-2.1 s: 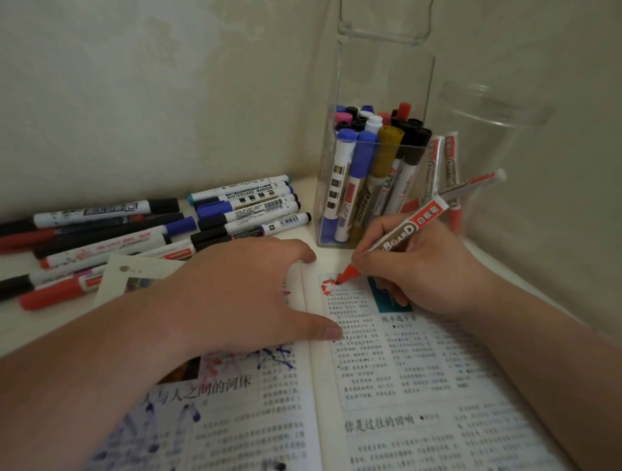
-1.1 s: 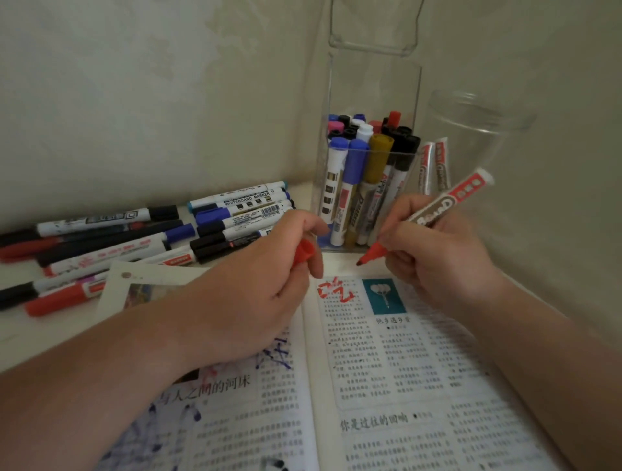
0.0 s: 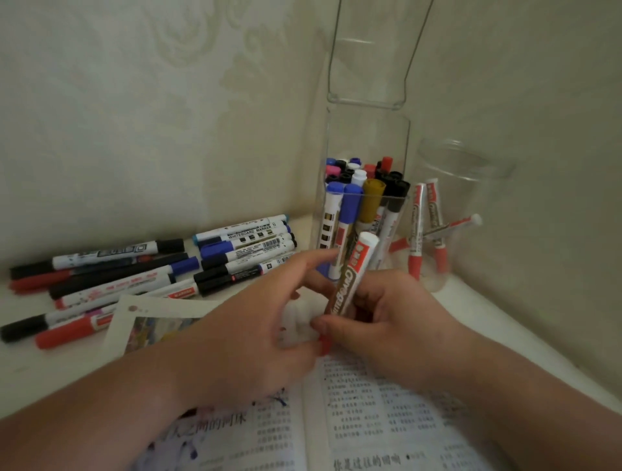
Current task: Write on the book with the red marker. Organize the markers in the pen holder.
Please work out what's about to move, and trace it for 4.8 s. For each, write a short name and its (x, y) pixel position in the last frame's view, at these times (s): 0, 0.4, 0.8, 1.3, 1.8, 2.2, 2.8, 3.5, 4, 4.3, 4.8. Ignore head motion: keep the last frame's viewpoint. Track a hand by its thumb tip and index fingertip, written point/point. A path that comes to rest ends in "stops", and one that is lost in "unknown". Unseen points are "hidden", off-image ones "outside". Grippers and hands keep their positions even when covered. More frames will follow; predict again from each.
red-capped whiteboard marker: (348, 289) (301, 288) (419, 190) (442, 107) (431, 112) (418, 105) (449, 105) (403, 111) (404, 112) (404, 93) (404, 119)
left hand: (339, 338)/(354, 249) (324, 253)/(311, 262) (302, 241)/(298, 294) (404, 214)/(401, 166) (383, 203)/(387, 178) (389, 205)/(385, 175) (381, 173)/(383, 159) (371, 202)/(377, 172) (377, 204)/(381, 168) (371, 217)/(380, 174) (376, 222)/(385, 166)
right hand: (313, 320)/(321, 325) (290, 338)/(315, 334) (454, 176)/(441, 180) (448, 38)/(454, 59) (437, 49)/(450, 48) (408, 54)/(427, 50) (458, 60)/(469, 58) (402, 53)/(401, 39) (394, 50)/(400, 40) (401, 36)/(404, 12) (398, 61)/(393, 52)

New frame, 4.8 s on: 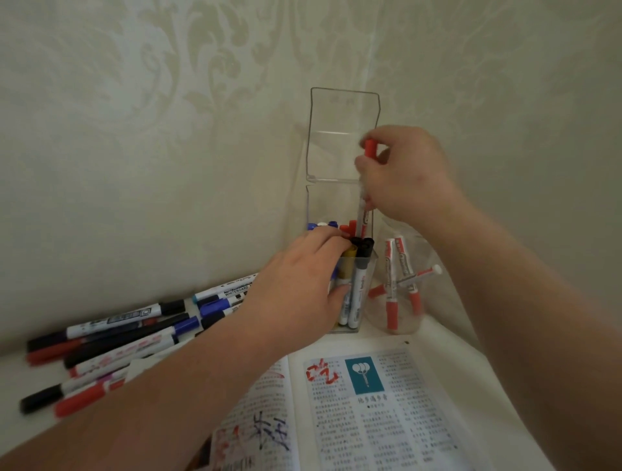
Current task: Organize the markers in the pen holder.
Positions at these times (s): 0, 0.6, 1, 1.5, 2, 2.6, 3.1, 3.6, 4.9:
red-capped whiteboard marker: (367, 194) (380, 161) (361, 178) (358, 194) (357, 195) (349, 194) (394, 190) (399, 311) (355, 347)
left hand: (352, 279)/(355, 233) (395, 257)/(354, 227) (381, 273)/(358, 239) (369, 254)/(351, 230) (360, 282)/(354, 230) (355, 280)/(351, 233) (327, 290)/(335, 255) (361, 296)/(358, 313) (331, 346)/(330, 334)
right hand: (358, 154)/(354, 146) (384, 125)/(387, 117) (365, 150)/(365, 146) (359, 156)/(362, 162) (348, 163)/(347, 156) (350, 172)/(352, 163) (400, 173)/(412, 146) (410, 321)/(428, 306) (342, 221)/(383, 243)

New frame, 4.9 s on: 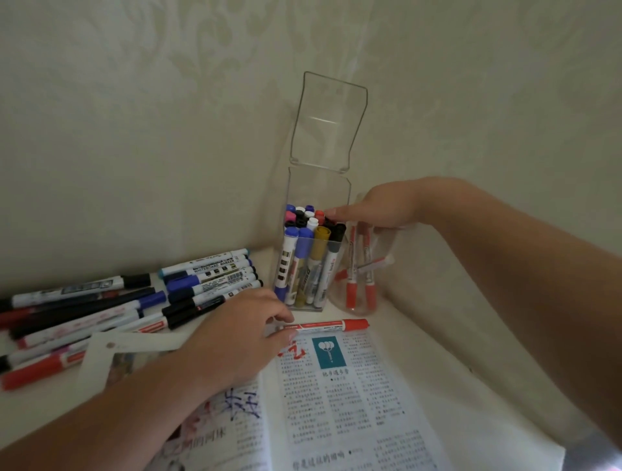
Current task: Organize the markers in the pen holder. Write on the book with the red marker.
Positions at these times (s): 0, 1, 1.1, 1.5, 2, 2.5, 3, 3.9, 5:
red-capped whiteboard marker: (368, 267) (382, 242) (389, 210) (299, 292) (309, 300) (425, 276) (397, 307) (391, 313) (394, 307)
left hand: (302, 324)/(300, 314) (295, 330)/(299, 318) (294, 323)/(299, 312) (313, 306)/(321, 286) (313, 311)/(325, 314) (315, 335)/(312, 296) (296, 330)/(299, 315) stops
right hand: (321, 207)/(356, 231) (347, 185)/(376, 214) (378, 177)/(390, 185) (324, 270)/(327, 249) (308, 305)/(298, 293) (391, 253)/(414, 275) (368, 327)/(371, 330) (357, 331)/(363, 333) (364, 326)/(376, 332)

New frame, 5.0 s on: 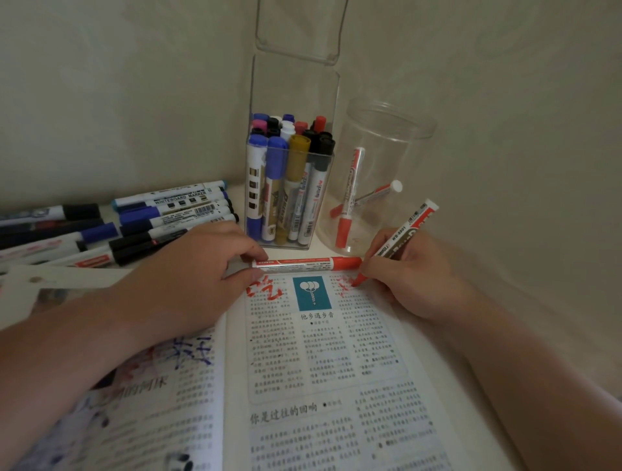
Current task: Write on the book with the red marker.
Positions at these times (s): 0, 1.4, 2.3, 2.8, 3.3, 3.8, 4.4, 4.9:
red-capped whiteboard marker: (395, 243) (338, 188) (282, 244) (224, 189) (144, 194) (98, 184) (98, 184) hidden
red-capped whiteboard marker: (350, 197) (350, 197) (350, 197) (350, 197) (350, 197) (350, 197) (353, 164) (333, 117)
left hand: (265, 265)/(274, 254) (236, 251)/(260, 182) (294, 297)/(297, 208) (211, 230)/(208, 214) (141, 191)/(138, 173) (212, 202)/(177, 244) (247, 269)/(204, 285) (233, 210)/(254, 182)
right hand: (357, 265)/(371, 271) (311, 175)/(318, 194) (246, 256)/(252, 267) (248, 239)/(267, 223) (242, 263)/(266, 275) (345, 61)/(387, 106) (311, 66)/(357, 123) (364, 18)/outside

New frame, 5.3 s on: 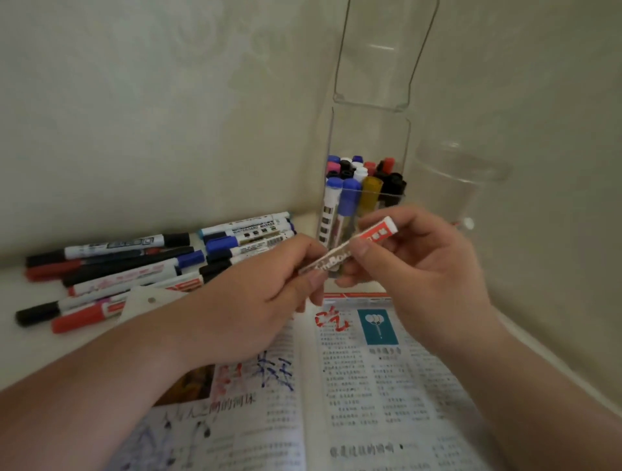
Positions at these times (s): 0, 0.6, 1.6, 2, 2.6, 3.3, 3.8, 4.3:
red-capped whiteboard marker: (335, 255) (374, 257) (381, 306) (380, 302) (377, 307) (374, 310) (377, 307) (390, 300)
left hand: (329, 268)/(336, 279) (349, 284)/(353, 256) (334, 301)/(336, 265) (335, 292)/(348, 270) (324, 323)/(326, 311) (324, 331)/(327, 318) (326, 331)/(330, 314) (334, 332)/(334, 314)
right hand: (350, 247)/(360, 225) (372, 247)/(364, 255) (335, 331)/(343, 325) (336, 321)/(341, 321) (329, 331)/(339, 322) (327, 329)/(335, 323) (333, 331)/(341, 330) (348, 321)/(360, 326)

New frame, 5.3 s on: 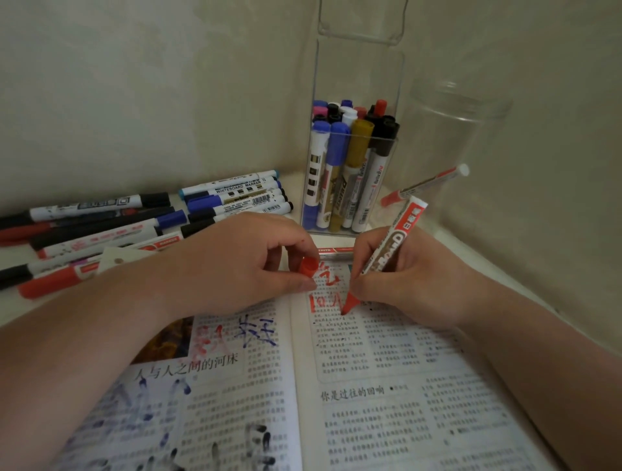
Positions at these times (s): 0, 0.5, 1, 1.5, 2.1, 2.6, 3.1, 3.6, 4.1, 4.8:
red-capped whiteboard marker: (384, 255) (399, 220) (356, 233) (345, 236) (350, 221) (342, 258) (341, 264) (342, 265) (349, 266) (349, 266)
red-capped whiteboard marker: (425, 185) (425, 185) (425, 185) (425, 185) (425, 185) (425, 185) (419, 182) (415, 145) (427, 151) (343, 206)
left hand: (324, 283)/(327, 269) (344, 292)/(346, 277) (345, 289)/(339, 274) (348, 283)/(347, 277) (329, 248)/(327, 241) (334, 258)/(331, 243) (335, 268)/(337, 245) (337, 268)/(334, 244) (346, 228)/(351, 174) (340, 222)/(353, 227)
right hand: (346, 289)/(356, 288) (349, 251)/(354, 250) (334, 227)/(340, 238) (315, 251)/(327, 237) (378, 200)/(410, 188) (457, 74)/(474, 104) (411, 173)/(438, 165) (415, 99)/(447, 112) (483, 69)/(522, 60) (335, 211)/(329, 201)

